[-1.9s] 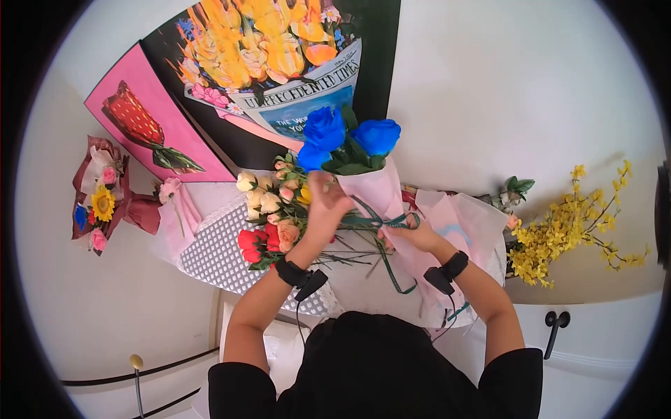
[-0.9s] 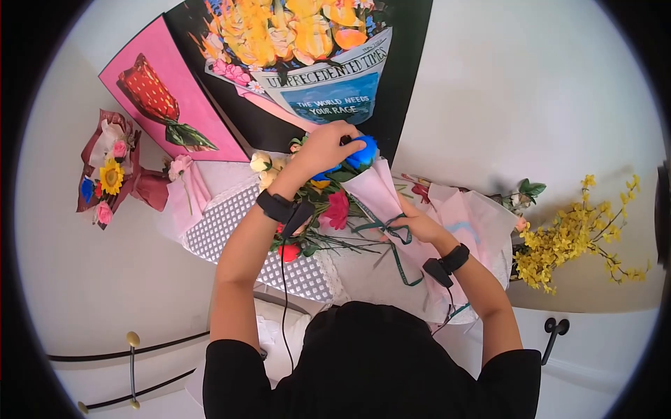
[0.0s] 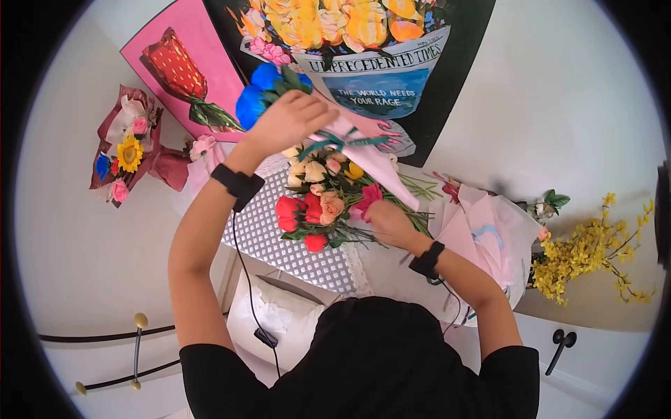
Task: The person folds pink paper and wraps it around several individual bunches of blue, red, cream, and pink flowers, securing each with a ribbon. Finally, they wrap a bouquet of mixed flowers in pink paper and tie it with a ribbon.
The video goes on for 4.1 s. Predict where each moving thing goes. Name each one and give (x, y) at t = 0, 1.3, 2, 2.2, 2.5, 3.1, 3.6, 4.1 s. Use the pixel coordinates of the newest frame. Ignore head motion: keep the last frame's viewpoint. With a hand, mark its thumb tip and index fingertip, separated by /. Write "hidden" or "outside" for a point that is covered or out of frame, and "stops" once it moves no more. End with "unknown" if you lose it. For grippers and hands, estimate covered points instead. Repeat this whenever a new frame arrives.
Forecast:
blue rose bouquet in pink paper with green ribbon: (312, 126) (297, 137) (299, 203) (301, 213) (299, 215) (304, 208) stops
bunch of red roses: (306, 218) (319, 184) (342, 150) (342, 152) (341, 158) (432, 94) (451, 133) (468, 129)
left hand: (314, 125)/(333, 111) (294, 133)/(311, 121) (301, 209)/(318, 197) (296, 234)/(322, 216) (297, 229)/(319, 211) (378, 31)/(385, 16) (418, 90)/(430, 91) (441, 175)/(431, 106)
right hand: (370, 225)/(366, 217) (350, 211)/(349, 198) (361, 180)/(355, 169) (361, 181)/(355, 171) (361, 194)/(348, 180) (429, 155)/(422, 139) (440, 140)/(429, 140) (449, 148)/(441, 136)

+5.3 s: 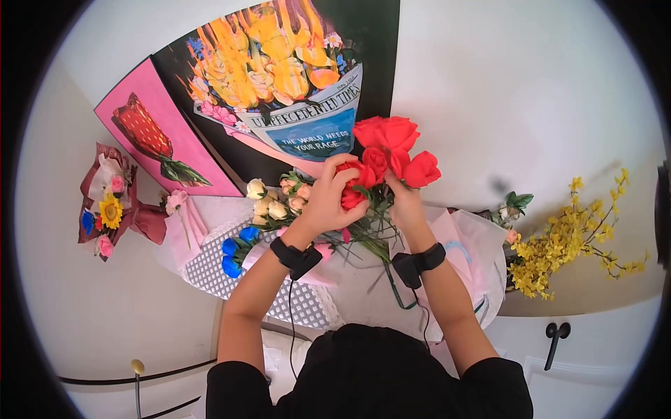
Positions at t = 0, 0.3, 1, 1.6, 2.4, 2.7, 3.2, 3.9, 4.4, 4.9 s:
bunch of red roses: (386, 159) (383, 163) (376, 170) (386, 165) (389, 165) (411, 161) (453, 144) (450, 119) (453, 115) (428, 118)
pink wrapping paper sheet: (459, 258) (459, 258) (459, 258) (459, 258) (459, 258) (459, 258) (459, 258) (459, 258) (436, 273) (394, 255)
left hand: (365, 203)/(359, 172) (369, 212)/(365, 184) (348, 209)/(342, 189) (354, 204)/(345, 184) (375, 179)/(365, 149) (348, 181)/(343, 155) (412, 221)/(400, 169) (431, 230)/(418, 214) (417, 258)/(409, 250) (369, 222)/(379, 227)
right hand: (387, 171)/(388, 157) (380, 168)/(382, 155) (375, 182)/(378, 171) (385, 184)/(379, 176) (362, 206)/(367, 173) (385, 196)/(387, 180) (422, 164)/(419, 154) (430, 158)/(429, 169) (441, 152)/(441, 166) (426, 160)/(430, 172)

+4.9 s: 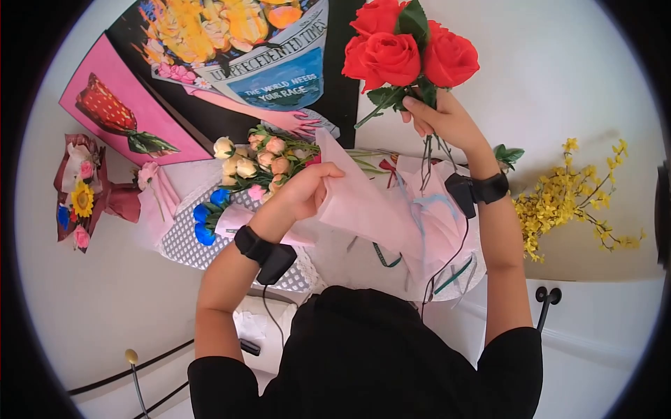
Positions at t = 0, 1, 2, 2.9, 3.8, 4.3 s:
bunch of red roses: (407, 52) (314, 167) (319, 187) (317, 215) stops
left hand: (341, 172)/(353, 177) (304, 206)/(301, 200) (340, 201)/(343, 184) (343, 217)/(342, 200) (348, 251)/(353, 243) (365, 240)/(368, 231)
right hand: (405, 99)/(411, 113) (337, 193)/(340, 185) (369, 220)/(366, 209) (372, 238)/(369, 225) (377, 228)/(363, 217) (378, 233)/(368, 223)

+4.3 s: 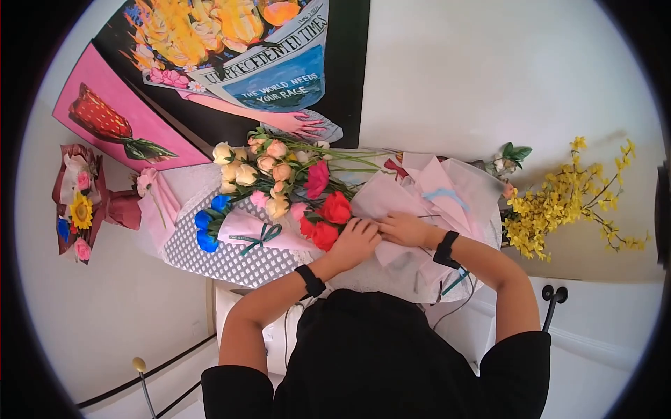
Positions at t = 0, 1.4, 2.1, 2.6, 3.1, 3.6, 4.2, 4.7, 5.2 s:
left hand: (372, 244)/(375, 235) (373, 246)/(378, 222) (376, 244)/(385, 225) (376, 236)/(379, 225) (373, 240)/(381, 228) (378, 243)/(381, 229) (376, 238)/(379, 227) (377, 238)/(373, 235) (371, 228)/(363, 216)
right hand: (385, 236)/(374, 226) (424, 238)/(418, 228) (418, 256)/(405, 250) (426, 265)/(418, 248) (413, 252)/(399, 242) (416, 255)/(397, 248) (407, 257)/(399, 248) (414, 232)/(416, 230) (407, 230)/(410, 227)

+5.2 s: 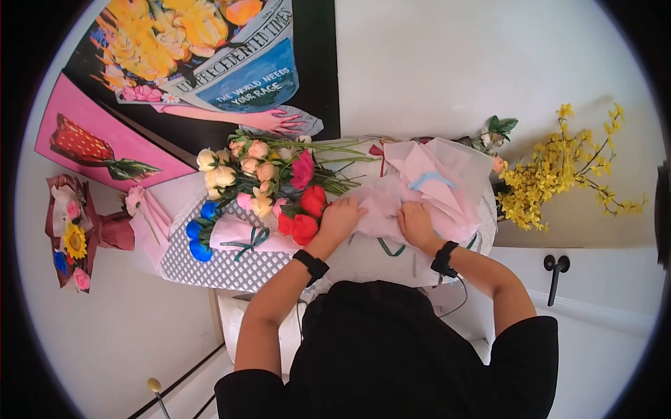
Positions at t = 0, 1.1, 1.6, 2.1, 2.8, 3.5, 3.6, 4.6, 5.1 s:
pink wrapping paper sheet: (380, 212) (373, 228) (370, 231) (370, 222) (370, 217) (369, 215) (368, 216) (367, 207) (364, 208)
left hand: (363, 217)/(353, 206) (358, 225)/(362, 216) (357, 230)/(361, 221) (349, 224)/(357, 206) (342, 222)/(354, 202) (350, 239)/(359, 209) (353, 240)/(358, 206) (343, 208)/(347, 194) (342, 208)/(343, 187)
right hand: (399, 215)/(403, 211) (395, 230)/(396, 225) (386, 247)/(387, 236) (399, 221)/(393, 212) (399, 209)/(384, 193) (399, 208)/(373, 205) (399, 208)/(374, 203) (395, 210)/(381, 189) (401, 206)/(377, 195)

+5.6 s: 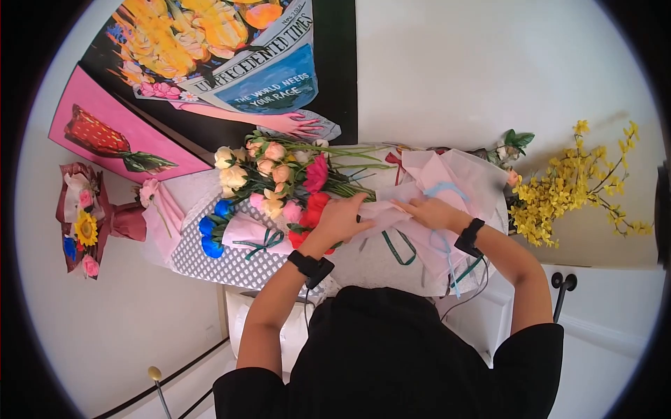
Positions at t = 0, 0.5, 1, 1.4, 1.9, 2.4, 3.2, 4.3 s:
bunch of red roses: (309, 220) (312, 219) (315, 222) (314, 228) (300, 194) (307, 197) (292, 191) (260, 143)
pink wrapping paper sheet: (382, 215) (382, 216) (384, 220) (388, 223) (368, 216) (379, 208) (377, 204) (375, 184)
light blue ribbon: (446, 186) (446, 186) (446, 186) (446, 186) hidden hidden (441, 184) (362, 148)
left hand: (369, 223)/(366, 199) (362, 216)/(377, 200) (365, 239)/(384, 220) (369, 228)/(385, 208) (347, 212)/(366, 213) (368, 219)/(379, 195) (353, 207)/(367, 189) (345, 174)/(355, 163)
right hand: (415, 219)/(394, 200) (414, 216)/(390, 209) (415, 215)/(390, 218) (425, 220)/(399, 208) (394, 231)/(386, 195) (395, 219)/(386, 193) (451, 180)/(449, 166) (382, 155)/(387, 155)

